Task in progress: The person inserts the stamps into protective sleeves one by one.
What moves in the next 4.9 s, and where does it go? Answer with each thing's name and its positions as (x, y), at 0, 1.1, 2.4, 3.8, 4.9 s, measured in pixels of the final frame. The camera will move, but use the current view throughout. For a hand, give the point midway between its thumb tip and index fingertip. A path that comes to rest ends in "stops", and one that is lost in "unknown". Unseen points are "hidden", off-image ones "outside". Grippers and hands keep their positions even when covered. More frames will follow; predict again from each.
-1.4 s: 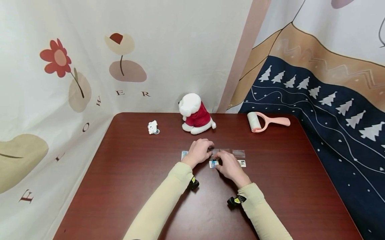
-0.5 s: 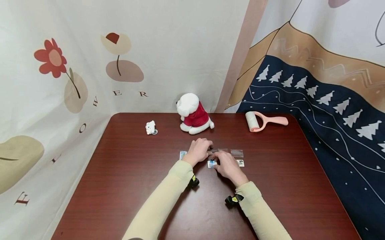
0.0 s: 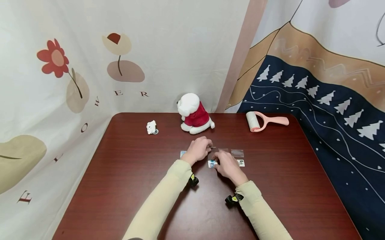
blue and white stamp: (213, 164) (213, 164) (212, 160) (211, 144) (212, 150)
clear plastic sleeve: (212, 150) (210, 150) (201, 154) stops
left hand: (206, 149) (203, 149) (196, 150) stops
right hand: (208, 164) (207, 164) (208, 160) (210, 142) (209, 148)

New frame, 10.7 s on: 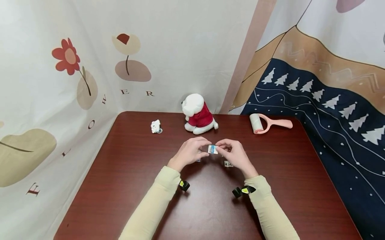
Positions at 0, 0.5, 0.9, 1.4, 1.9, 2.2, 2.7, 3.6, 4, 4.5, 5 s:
blue and white stamp: (213, 149) (211, 148) (211, 148) (212, 150) (215, 153) (215, 153) (211, 153) (208, 155) stops
clear plastic sleeve: (212, 149) (211, 148) (210, 148) (212, 150) (215, 153) (215, 153) (211, 153) (208, 155) stops
right hand: (211, 148) (211, 147) (210, 147) (212, 147) (213, 147) (214, 147) (217, 148) (218, 149) (217, 149) (221, 151) (226, 153)

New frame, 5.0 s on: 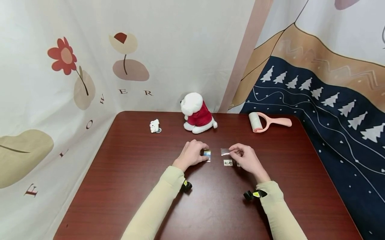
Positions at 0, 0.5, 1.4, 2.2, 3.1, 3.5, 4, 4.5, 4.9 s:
cream stamp with dark print: (228, 163) (228, 163) (228, 163) (228, 162) (228, 163) (228, 162) (228, 162) (226, 157) (224, 153)
clear plastic sleeve: (226, 152) (226, 152) (226, 152) (224, 151) (222, 149) (217, 148) (213, 151) (210, 150) (209, 151)
left hand: (204, 154) (211, 151) (220, 149) (218, 149) (218, 146) (213, 145) (208, 148) (205, 147) (204, 147)
right hand: (225, 153) (225, 161) (222, 162) (222, 162) (223, 163) (223, 163) (222, 163) (220, 157) (218, 152)

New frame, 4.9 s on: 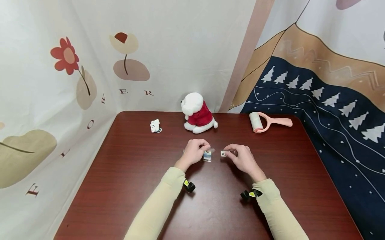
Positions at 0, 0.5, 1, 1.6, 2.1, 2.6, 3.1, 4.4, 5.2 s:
cream stamp with dark print: (225, 153) (224, 151) (222, 147) (220, 148) stops
clear plastic sleeve: (210, 151) (211, 149) (213, 149) (213, 150) (213, 150) (213, 150) (215, 151) (217, 148) (218, 149)
left hand: (205, 147) (206, 147) (207, 149) (208, 150) (208, 150) (209, 149) (211, 151) (213, 150) (216, 150)

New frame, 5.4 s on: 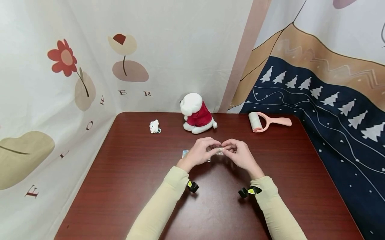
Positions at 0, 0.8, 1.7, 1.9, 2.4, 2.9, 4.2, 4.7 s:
left hand: (215, 148) (213, 148) (213, 154) (213, 154) (212, 155) (212, 156) (234, 152) (235, 154)
right hand: (217, 149) (222, 146) (230, 152) (231, 152) (232, 152) (235, 156) (239, 164) (238, 163)

